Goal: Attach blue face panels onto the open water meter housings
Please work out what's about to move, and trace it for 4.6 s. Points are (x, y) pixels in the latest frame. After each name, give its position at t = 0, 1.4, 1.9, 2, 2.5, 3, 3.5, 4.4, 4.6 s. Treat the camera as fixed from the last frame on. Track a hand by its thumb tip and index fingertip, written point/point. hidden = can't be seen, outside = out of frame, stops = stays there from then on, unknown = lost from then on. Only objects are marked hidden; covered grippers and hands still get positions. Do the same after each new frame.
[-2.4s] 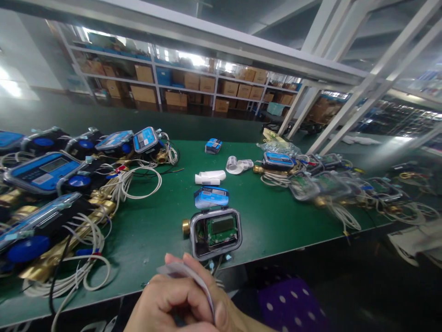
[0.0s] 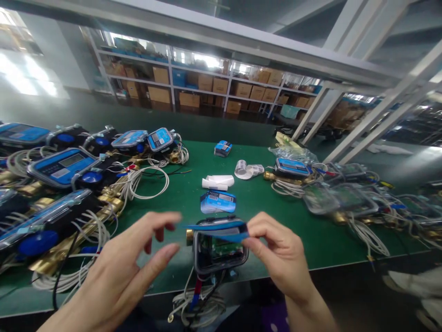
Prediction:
blue face panel: (218, 230) (225, 156) (220, 157) (221, 158) (219, 159) (242, 151) (242, 152) (214, 237) (220, 250)
white strip of labels: (218, 182) (224, 179) (224, 181) stops
small barcode sticker: hidden hidden hidden hidden hidden (230, 176) (235, 178) (173, 231) (179, 232)
left hand: (168, 236)/(168, 223) (223, 173)/(220, 169) (223, 173)/(219, 169) (223, 173)/(219, 169) (222, 173)/(219, 170) (220, 171)/(219, 172) (232, 179)/(231, 181) (184, 264)/(171, 240) (186, 284)/(193, 278)
right hand: (247, 231)/(253, 245) (226, 183)/(229, 170) (225, 182)/(226, 171) (225, 182)/(225, 171) (228, 179)/(225, 171) (238, 174)/(239, 174) (241, 174)/(248, 168) (239, 243)/(237, 245) (241, 250)/(242, 239)

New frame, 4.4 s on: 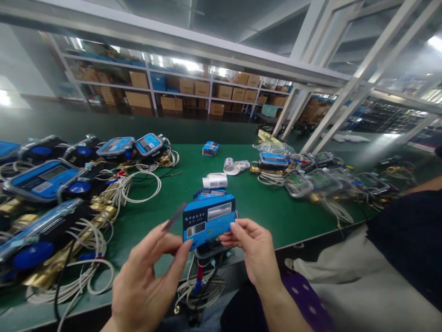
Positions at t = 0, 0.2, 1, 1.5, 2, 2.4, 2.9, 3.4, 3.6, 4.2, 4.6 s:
blue face panel: (209, 219) (215, 229) (236, 224) (216, 230) (215, 228) (215, 228) (215, 229) (215, 228) (215, 228) (212, 228) (216, 228)
small barcode sticker: (174, 218) (179, 219) (195, 223) (198, 235) (198, 233) stops
left hand: (186, 243)/(173, 224) (190, 256)/(195, 250) (174, 235)/(190, 230) (175, 238)/(195, 236) (174, 237)/(196, 237) (174, 238)/(196, 238) (174, 238)/(196, 237) (176, 238)/(198, 236) (176, 238)/(198, 236) (189, 238)/(193, 244) (188, 242)/(192, 236)
right hand: (230, 222)/(230, 226) (232, 227)/(233, 221) (255, 222)/(258, 223) (237, 224)/(239, 226) (237, 223)/(238, 225) (236, 223)/(238, 225) (236, 223)/(238, 225) (236, 224)/(238, 225) (236, 223)/(237, 225) (233, 223)/(235, 225) (238, 228)/(239, 229)

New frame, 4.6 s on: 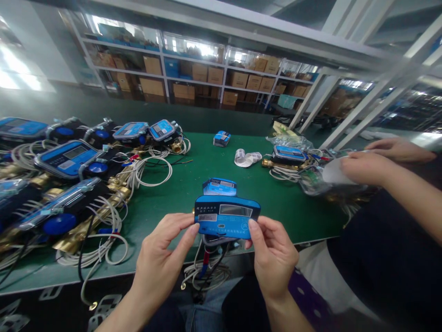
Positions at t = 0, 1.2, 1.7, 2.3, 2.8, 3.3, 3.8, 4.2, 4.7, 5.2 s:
blue face panel: (227, 218) (232, 223) (222, 218) (220, 220) stops
small barcode sticker: (207, 218) (219, 232) (208, 219) (206, 223) stops
left hand: (198, 228)/(202, 223) (210, 244)/(209, 249) (201, 227)/(198, 234) (199, 231)/(198, 237) (198, 233)/(197, 237) stops
right hand: (249, 220)/(251, 221) (256, 229)/(256, 234) (244, 226)/(245, 236) (243, 231)/(241, 240) (242, 231)/(240, 240) (242, 231)/(239, 239) (242, 230)/(239, 237) (244, 229)/(241, 238) (246, 230)/(242, 241) (246, 229)/(243, 242)

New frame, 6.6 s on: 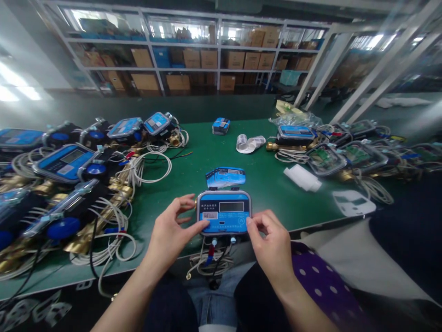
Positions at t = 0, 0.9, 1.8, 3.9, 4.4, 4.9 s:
blue face panel: (224, 213) (218, 211) (15, 73) (153, 148) stops
water meter with brass pipe and cables: (224, 213) (221, 211) (15, 68) (155, 153) stops
water meter with brass pipe and cables: (296, 135) (296, 135) (296, 135) (315, 117) (416, 70) (320, 206)
left hand: (207, 217)/(196, 206) (206, 209)/(198, 179) (56, 84)/outside unknown
right hand: (249, 216)/(251, 231) (238, 214)/(240, 204) (256, 203)/(250, 202) (346, 98)/(335, 103) outside (382, 131)/(280, 131)

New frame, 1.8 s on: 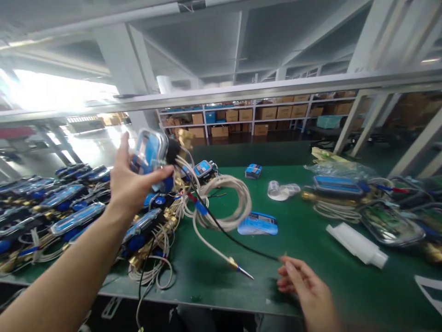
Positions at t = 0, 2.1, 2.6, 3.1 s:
blue face panel: (147, 152) (195, 188) stops
water meter with brass pipe and cables: (153, 155) (196, 193) stops
water meter with brass pipe and cables: (337, 189) (349, 171) (437, 147) (334, 274)
right hand: (284, 261)/(280, 259) (376, 161)/(367, 162) outside (339, 218)/(291, 199)

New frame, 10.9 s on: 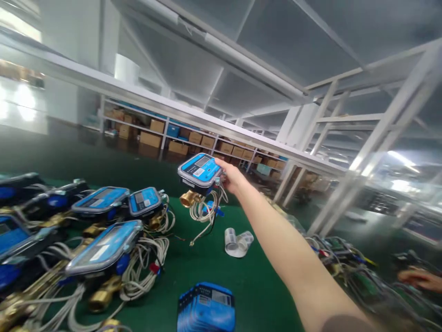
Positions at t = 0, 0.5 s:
water meter with brass pipe and cables: (200, 174) (177, 207)
right hand: (213, 156)/(217, 167) (186, 192)/(187, 197)

